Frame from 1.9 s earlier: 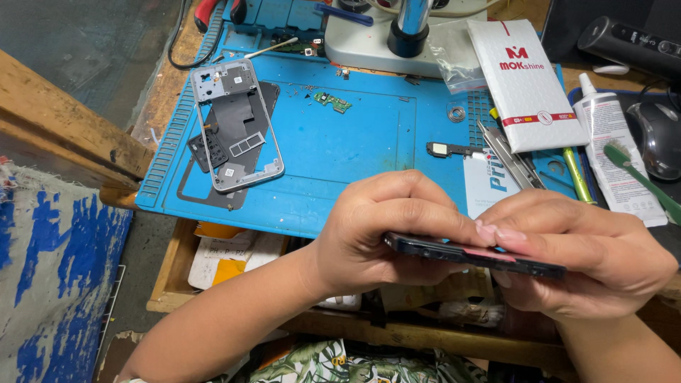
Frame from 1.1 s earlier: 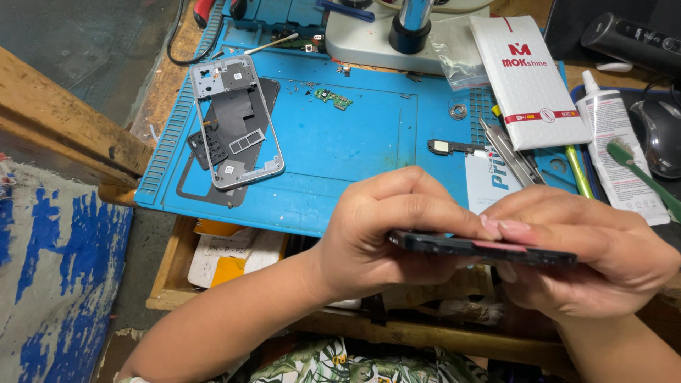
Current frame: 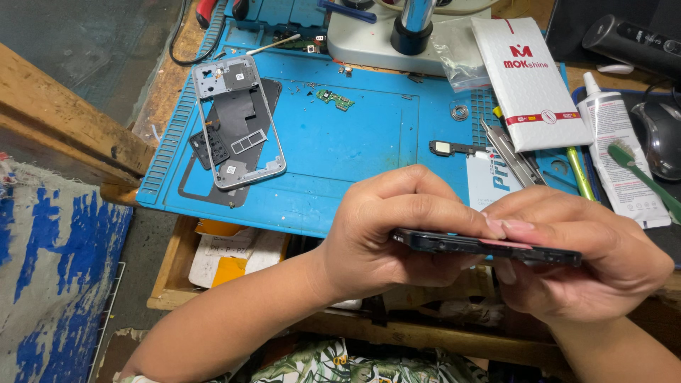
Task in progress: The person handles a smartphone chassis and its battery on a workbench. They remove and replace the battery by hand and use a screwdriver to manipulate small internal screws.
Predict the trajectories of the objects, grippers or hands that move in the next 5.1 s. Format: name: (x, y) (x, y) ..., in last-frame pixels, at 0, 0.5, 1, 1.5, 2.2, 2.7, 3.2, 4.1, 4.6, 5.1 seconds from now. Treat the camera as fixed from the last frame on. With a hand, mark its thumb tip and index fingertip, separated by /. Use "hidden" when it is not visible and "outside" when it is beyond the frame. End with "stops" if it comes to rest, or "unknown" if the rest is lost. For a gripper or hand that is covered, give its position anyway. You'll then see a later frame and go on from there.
opened smartphone chassis with battery: (486, 249) (485, 210) (448, 177) (423, 175) (456, 195) (432, 252) (429, 277) (475, 225) (425, 329) (429, 313)
left hand: (468, 273)/(477, 235) (470, 240)/(467, 206) (448, 205)/(445, 165) (425, 189)/(422, 158) (437, 230)/(442, 127) (418, 201)/(417, 191) (405, 235)/(406, 221) (421, 198)/(448, 167) (381, 287)/(394, 263) (397, 272)/(393, 251)
right hand: (497, 247)/(516, 218) (500, 228)/(518, 198) (462, 224)/(461, 194) (474, 236)/(472, 175) (491, 195)/(465, 150) (466, 237)/(447, 209) (458, 259)/(435, 232) (477, 211)/(434, 224) (464, 285)/(447, 257) (466, 275)/(444, 251)

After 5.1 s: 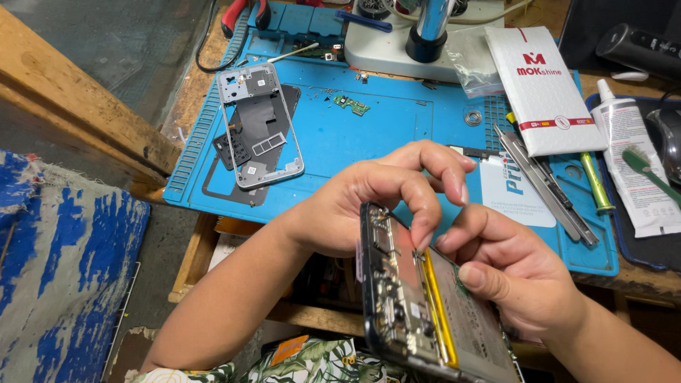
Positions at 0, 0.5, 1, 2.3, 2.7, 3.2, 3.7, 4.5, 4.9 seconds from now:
opened smartphone chassis with battery: (436, 303) (496, 203) (486, 182) (395, 203) (394, 200) (392, 197) (387, 195) stops
small black speaker module: (470, 152) (470, 152) (470, 152) (470, 152) (470, 152) (458, 150) (487, 184) (468, 213) (463, 199)
left hand: (408, 259)/(404, 242) (422, 163)/(417, 96) (329, 149)/(322, 121) (376, 233)/(390, 191) (374, 233)/(388, 190) (384, 236)/(386, 186) (419, 248)/(425, 170) (425, 258)/(429, 200) (425, 260)/(432, 208)
right hand: (473, 270)/(452, 248) (507, 191)/(478, 207) (517, 154)/(486, 110) (406, 178)/(392, 162) (555, 131)/(546, 112) (476, 165)/(467, 136) (504, 200)/(486, 162) (478, 214)/(463, 210) (480, 195)/(470, 187)

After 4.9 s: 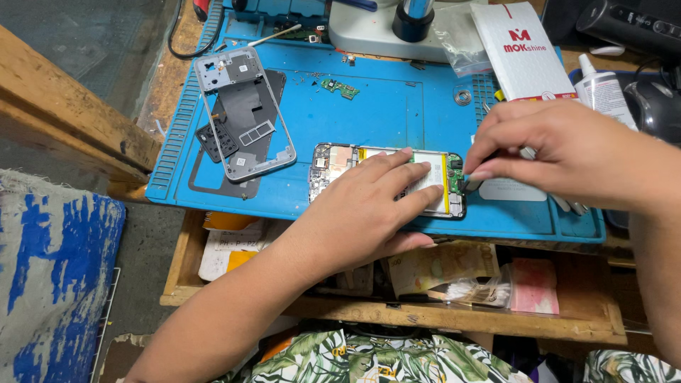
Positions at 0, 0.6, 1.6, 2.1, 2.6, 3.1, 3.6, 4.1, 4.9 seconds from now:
small black speaker module: (466, 181) (460, 188) (457, 184) (456, 185) stops
left hand: (430, 246)/(434, 192) (431, 249)/(449, 189) (431, 251)/(460, 205) (428, 248)/(459, 204) (425, 229)/(455, 203) (424, 229)/(454, 202) (426, 230)/(449, 205) stops
right hand: (482, 176)/(471, 169) (464, 177)/(456, 163) (461, 192)/(455, 150) (477, 186)/(457, 162) (492, 187)/(474, 146) (491, 195)/(461, 163) (488, 200)/(458, 168) (609, 165)/(609, 151) unknown

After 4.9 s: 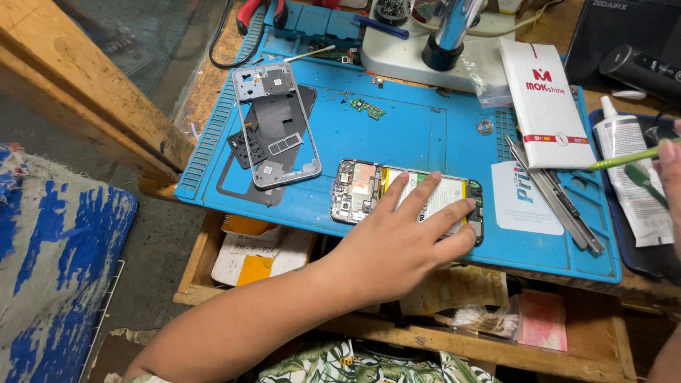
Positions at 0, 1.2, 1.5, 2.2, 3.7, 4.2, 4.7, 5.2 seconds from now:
green metal screwdriver: hidden (364, 61) (416, 64) (581, 185) hidden (581, 176) stops
black screwdriver with yellow cap: hidden hidden hidden hidden (564, 171) (551, 154) (600, 151) (390, 76)
left hand: (441, 249)/(469, 226) (445, 251)/(468, 230) (445, 254)/(468, 228) (471, 263)/(458, 220) (460, 311)/(459, 306) (496, 291)/(486, 280) (520, 263)/(509, 257) (447, 268)/(457, 243)

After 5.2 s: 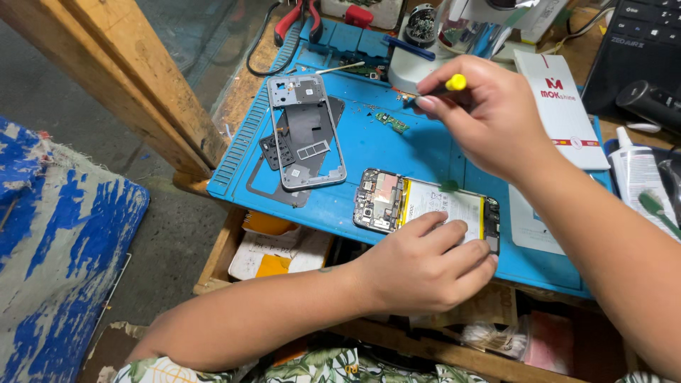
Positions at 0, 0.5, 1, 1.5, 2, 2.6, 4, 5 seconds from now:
black screwdriver with yellow cap: (429, 94) (409, 95) (524, 92) (421, 91) (420, 93) (485, 82) (591, 205) (569, 203)
left hand: (471, 278)/(482, 254) (475, 275)/(486, 254) (476, 271)/(487, 241) (478, 270)/(486, 240) (478, 267)/(483, 242) (476, 271)/(487, 240) (480, 274)/(497, 221) (481, 272)/(498, 221)
right hand: (425, 100)/(425, 89) (411, 97)/(411, 89) (517, 95)/(527, 83) (416, 96)/(421, 86) (414, 95)/(420, 85) (486, 85)/(495, 74) (592, 207)/(600, 187) (562, 210)/(582, 171)

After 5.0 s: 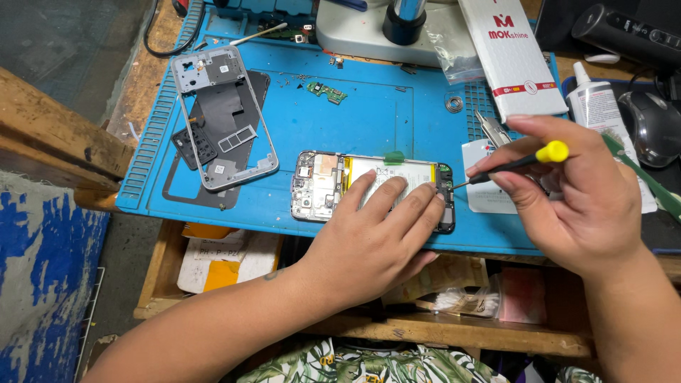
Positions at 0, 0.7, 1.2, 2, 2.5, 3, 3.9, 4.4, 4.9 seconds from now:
opened smartphone chassis with battery: (373, 190) (377, 191) (375, 190) (376, 192) (377, 192) (376, 192) (374, 195) (373, 202) (364, 201)
black screwdriver with yellow cap: (509, 167) (492, 158) (490, 160) (497, 157) (495, 159) (503, 159) (555, 127) (535, 145) (535, 145)
left hand: (429, 254)/(438, 196) (431, 256)/(440, 199) (429, 255)/(439, 197) (431, 256)/(440, 199) (432, 256)/(442, 198) (432, 257)/(441, 198) (430, 261)/(438, 200) (388, 201)/(383, 165) (326, 165)/(331, 153)
right hand: (503, 175)/(519, 127) (468, 172)/(506, 114) (463, 190)/(511, 119) (472, 171)/(514, 110) (460, 192)/(520, 109) (474, 187)/(529, 104) (564, 157)/(551, 149) (523, 189)/(514, 153) (395, 243)/(380, 198)

